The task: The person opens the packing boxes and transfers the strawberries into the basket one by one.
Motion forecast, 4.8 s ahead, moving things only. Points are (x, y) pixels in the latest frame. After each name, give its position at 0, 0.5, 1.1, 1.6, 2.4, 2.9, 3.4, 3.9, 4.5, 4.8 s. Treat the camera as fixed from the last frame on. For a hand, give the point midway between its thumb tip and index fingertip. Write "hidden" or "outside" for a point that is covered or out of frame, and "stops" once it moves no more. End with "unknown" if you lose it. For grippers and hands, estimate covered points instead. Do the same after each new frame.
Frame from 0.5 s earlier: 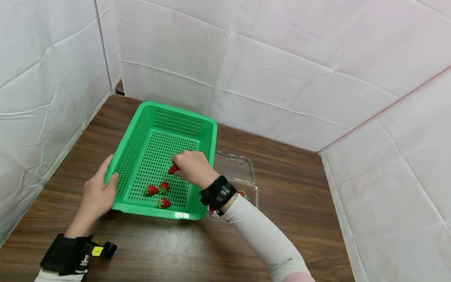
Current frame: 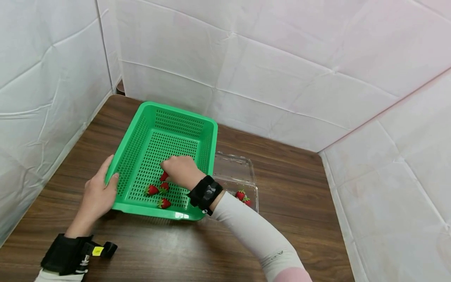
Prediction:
red strawberry: (164, 176) (160, 178) (156, 182) (155, 183) (158, 180) stops
right hand: (171, 176) (168, 176) (165, 177) (164, 178) (165, 177) (165, 170) (187, 158) (214, 168) (221, 183) (218, 190)

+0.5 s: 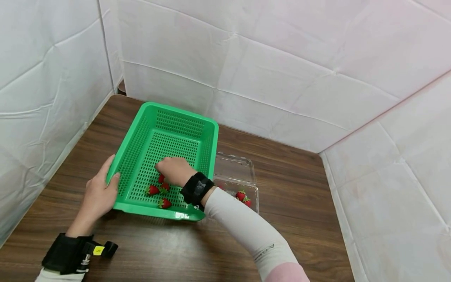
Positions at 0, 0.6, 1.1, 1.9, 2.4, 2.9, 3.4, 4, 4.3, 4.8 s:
right hand: (169, 176) (166, 177) (165, 178) (166, 177) (166, 170) (188, 159) (215, 168) (222, 184) (219, 190) (220, 191)

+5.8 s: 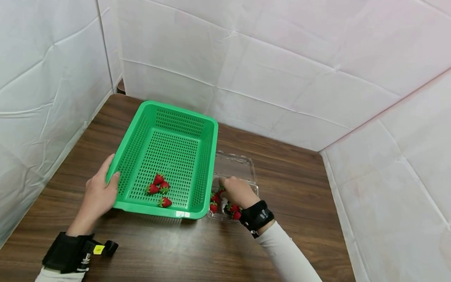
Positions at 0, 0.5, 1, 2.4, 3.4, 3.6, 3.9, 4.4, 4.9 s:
red strawberry: (221, 190) (225, 182) (215, 174) (173, 174) (170, 182) stops
right hand: (223, 191) (225, 184) (216, 175) (179, 172) (176, 174) (176, 174) (176, 173) (174, 168) (185, 162)

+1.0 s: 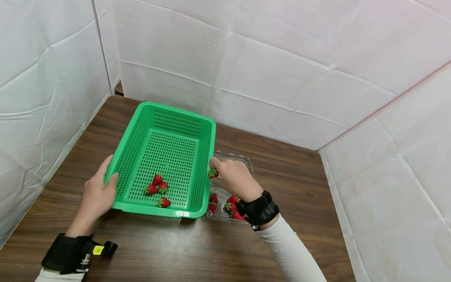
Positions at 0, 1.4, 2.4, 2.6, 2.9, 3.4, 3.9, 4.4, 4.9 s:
red strawberry: (214, 173) (172, 174) (168, 182) stops
right hand: (214, 174) (177, 171) (175, 174) (175, 174) (175, 173) (172, 168) (184, 162) (214, 170) (216, 186)

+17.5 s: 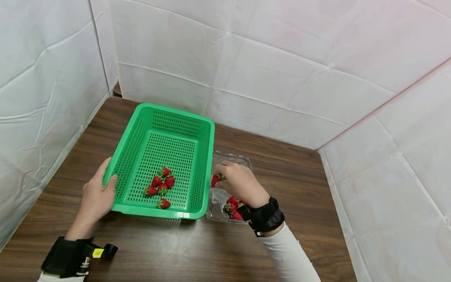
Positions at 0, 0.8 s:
red strawberry: (216, 180) (197, 171)
right hand: (218, 180) (198, 172)

